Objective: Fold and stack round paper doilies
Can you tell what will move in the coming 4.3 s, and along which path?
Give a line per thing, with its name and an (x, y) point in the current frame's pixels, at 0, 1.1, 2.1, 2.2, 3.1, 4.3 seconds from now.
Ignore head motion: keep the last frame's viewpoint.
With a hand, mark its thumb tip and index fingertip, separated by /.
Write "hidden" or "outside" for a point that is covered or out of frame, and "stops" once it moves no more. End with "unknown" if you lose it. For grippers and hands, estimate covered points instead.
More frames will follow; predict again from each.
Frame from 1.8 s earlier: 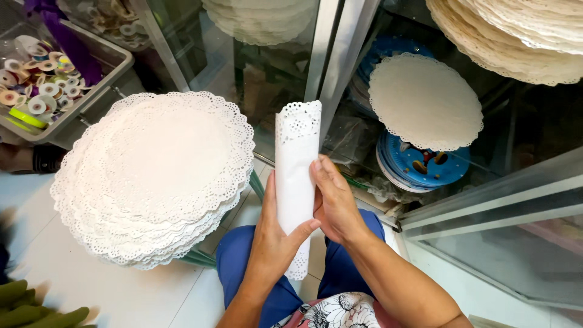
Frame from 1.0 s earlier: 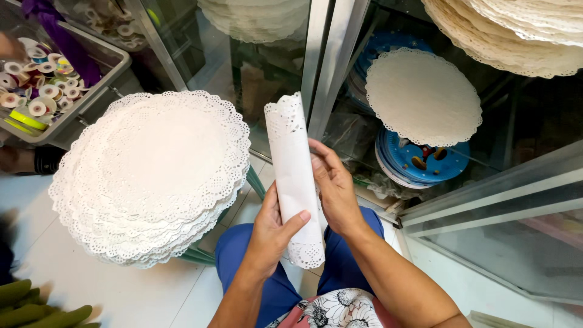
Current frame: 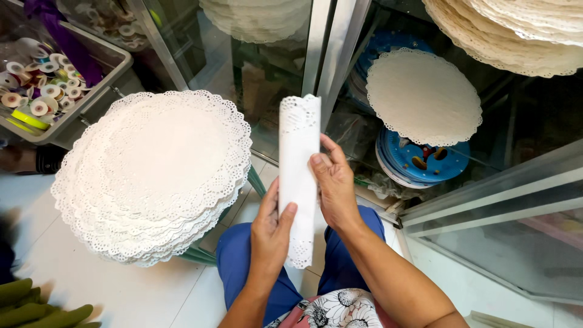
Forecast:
white lace paper doily: (299, 178) (292, 175) (207, 161) (202, 160) (186, 180) (191, 183)
left hand: (293, 206)/(276, 180) (281, 212)/(268, 185) (194, 217)/(173, 192) (191, 217)/(173, 194) (201, 233)/(198, 203) (211, 227)/(242, 209)
right hand: (313, 157)/(315, 136) (299, 194)/(295, 172) (260, 197)/(256, 168) (251, 199)/(245, 173) (229, 188)/(231, 168) (257, 180)/(254, 179)

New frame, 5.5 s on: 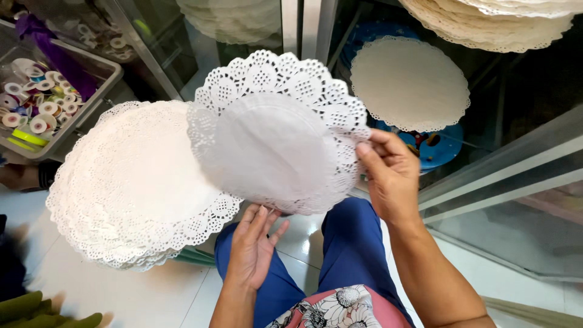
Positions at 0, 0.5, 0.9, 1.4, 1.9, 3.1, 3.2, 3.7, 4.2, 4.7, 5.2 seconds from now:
white lace paper doily: (276, 141) (309, 174) (330, 214) (337, 188) (382, 123) (398, 94) (397, 93) (412, 89) (426, 81) stops
white lace paper doily: (169, 173) (169, 173) (169, 173) (169, 173) (169, 173) (169, 173) (169, 173) (169, 173) (169, 173) (177, 166) (220, 176)
left hand: (265, 210)/(264, 205) (231, 202)/(272, 182) (309, 215)/(293, 181) (291, 165)/(281, 141) (339, 130)/(330, 106) (370, 102)/(361, 84) (371, 105)/(361, 86) (315, 177)/(310, 151) (237, 220)/(209, 188) (210, 221)/(207, 203) (139, 235)/(134, 223)
right hand: (361, 147)/(363, 131) (356, 229)/(326, 228) (333, 251)/(314, 248) (411, 185)/(410, 153) (440, 137)/(450, 112) (451, 101)/(456, 82) (448, 104)/(454, 85) (451, 104)/(451, 86) (434, 99)/(444, 80) (355, 142)/(357, 122) (280, 187)/(283, 152)

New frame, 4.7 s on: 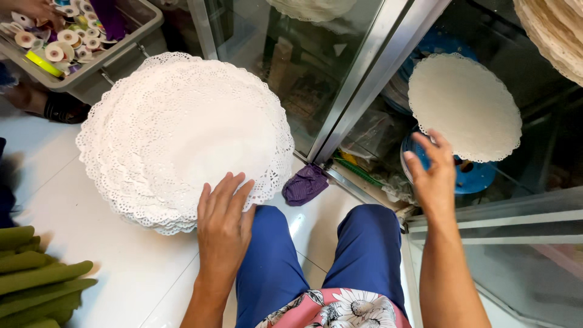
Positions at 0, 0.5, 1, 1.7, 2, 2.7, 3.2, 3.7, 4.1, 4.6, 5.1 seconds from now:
white lace paper doily: (219, 135) (268, 158) (294, 154) (403, 142) (452, 130) (466, 107) (457, 105) (464, 108) (466, 106) (469, 109) (472, 112)
left hand: (247, 202)/(251, 183) (197, 205)/(197, 192) (211, 181)/(206, 175) (348, 178)/(330, 147) (388, 165)/(387, 142) (429, 121)/(427, 98) (421, 119)/(420, 96) (424, 115)/(416, 94) (422, 115)/(410, 92) (425, 125)/(416, 106) (373, 161)/(373, 138)
right hand: (408, 154)/(414, 134) (328, 184)/(337, 148) (371, 176)/(384, 141) (465, 163)/(486, 145) (497, 154)/(515, 140) (512, 123)/(518, 111) (494, 128)/(507, 112) (503, 128)/(518, 114) (515, 122)/(529, 114) (528, 120)/(530, 118) (532, 126)/(528, 123)

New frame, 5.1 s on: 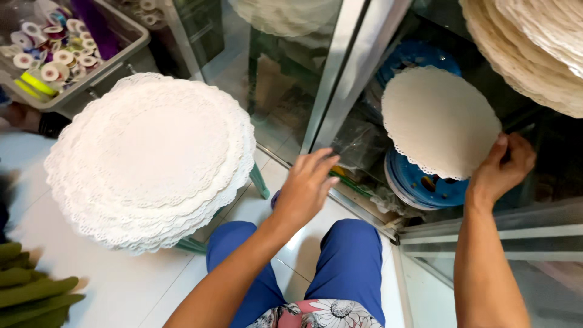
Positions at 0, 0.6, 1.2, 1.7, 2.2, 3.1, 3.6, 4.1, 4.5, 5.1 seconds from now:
small white lace paper doily: (173, 144) (173, 144) (169, 144) (177, 141) (193, 149) (187, 149) (191, 158) (191, 161) (217, 186) (352, 151)
left hand: (337, 179)/(337, 156) (202, 189)/(183, 161) (183, 183)/(183, 171) (176, 176)/(174, 177) (184, 181)/(188, 174) (195, 191)/(201, 179) (204, 202)/(210, 191) (209, 228)/(222, 227) (164, 225)/(171, 190) (329, 170)/(311, 137)
right hand: (505, 139)/(502, 136) (285, 178)/(277, 171) (221, 205)/(207, 191) (216, 193)/(205, 183) (196, 188)/(190, 180) (204, 187)/(206, 175) (226, 178)/(228, 169) (231, 175)/(236, 155) (268, 186)/(264, 164) (408, 160)/(418, 129)

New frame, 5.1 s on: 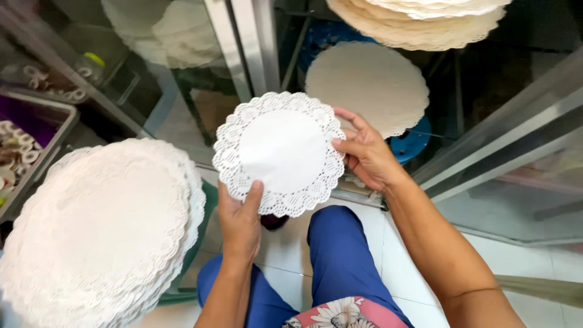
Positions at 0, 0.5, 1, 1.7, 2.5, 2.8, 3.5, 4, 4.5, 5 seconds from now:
small white lace paper doily: (280, 153) (358, 104) (365, 97) (366, 96) (365, 97) (365, 97) (365, 97) (365, 97) (365, 97) hidden
small white lace paper doily: (114, 208) (114, 208) (114, 208) (114, 208) (114, 208) (131, 220) (122, 218) (195, 203) (289, 155) (359, 95)
left hand: (260, 180)/(234, 156) (318, 125)/(302, 103) (327, 117)/(322, 104) (261, 188)/(260, 168) (192, 246)/(160, 224) (165, 244)/(163, 236) (153, 249)/(152, 244) (234, 245)/(230, 234) (271, 203)/(258, 185) (329, 121)/(328, 105)
right hand: (331, 142)/(333, 109) (400, 98)/(399, 80) (404, 96)/(406, 80) (396, 101)/(402, 76) (229, 211)/(215, 200) (228, 224)/(215, 212) (212, 233)/(201, 229) (238, 200)/(236, 194) (332, 151)/(325, 139) (400, 95)/(405, 80)

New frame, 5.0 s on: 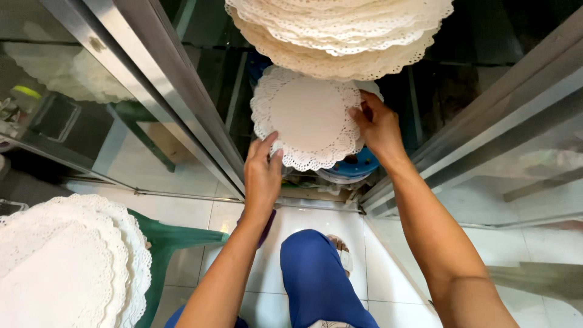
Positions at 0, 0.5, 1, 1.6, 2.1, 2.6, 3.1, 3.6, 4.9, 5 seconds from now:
small creased white paper doily: (50, 278) (50, 278) (50, 278) (50, 278) (50, 278) (61, 291) (39, 302) (73, 295) (292, 145) (302, 130)
left hand: (278, 151)/(276, 133) (294, 146)/(282, 123) (184, 299)/(179, 281) (109, 314)/(83, 311) (108, 319)/(86, 318) (91, 327)/(91, 326) outside outside (261, 174)/(247, 151) (269, 155)/(258, 133)
right hand: (352, 110)/(356, 94) (357, 113)/(363, 89) (362, 103)/(360, 92) (107, 309)/(93, 306) (101, 319)/(86, 320) (118, 311)/(106, 310) (104, 305)/(98, 302) (87, 304)/(87, 287) (337, 133)/(346, 101) (348, 120)/(357, 90)

